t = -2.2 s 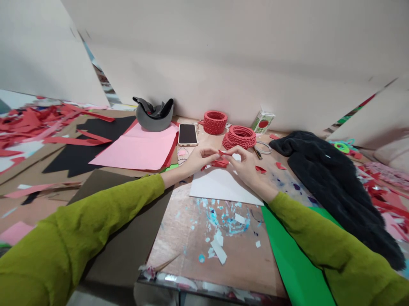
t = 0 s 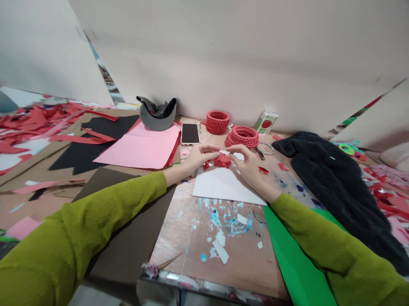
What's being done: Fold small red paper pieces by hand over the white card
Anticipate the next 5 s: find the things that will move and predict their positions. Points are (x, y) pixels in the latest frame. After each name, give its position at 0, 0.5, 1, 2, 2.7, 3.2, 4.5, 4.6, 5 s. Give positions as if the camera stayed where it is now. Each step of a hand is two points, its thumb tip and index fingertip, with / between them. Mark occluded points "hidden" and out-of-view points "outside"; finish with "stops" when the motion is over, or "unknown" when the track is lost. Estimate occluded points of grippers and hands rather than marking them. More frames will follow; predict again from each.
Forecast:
left hand: (221, 155)/(221, 151) (222, 157)/(222, 153) (225, 161)/(225, 155) (224, 159)/(223, 156) (223, 156)/(224, 156) (223, 157)/(222, 159) (224, 158)/(223, 159) (225, 159)/(225, 159) (222, 156)/(222, 156)
right hand: (230, 155)/(227, 152) (228, 158)/(224, 160) (226, 158)/(228, 150) (228, 152)/(227, 160) (226, 157)/(226, 160) (230, 153)/(226, 157) stops

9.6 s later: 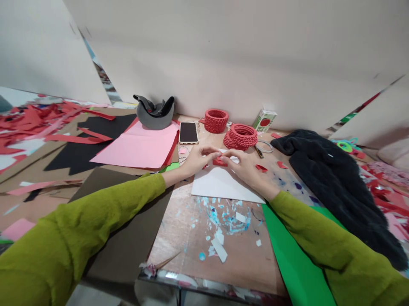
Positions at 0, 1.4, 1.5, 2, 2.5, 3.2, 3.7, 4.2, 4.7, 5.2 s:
right hand: (222, 158)/(221, 161) (229, 156)/(226, 154) stops

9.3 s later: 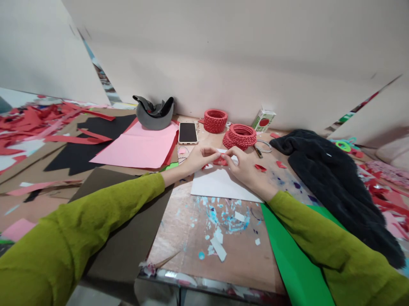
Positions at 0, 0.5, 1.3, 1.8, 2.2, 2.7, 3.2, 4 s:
left hand: (222, 155)/(222, 157) (223, 159)/(221, 161) (220, 155)/(219, 156) (223, 157)/(222, 159) (224, 159)/(224, 163) (224, 159)/(223, 166) (223, 158)/(223, 159) (219, 154)/(219, 151)

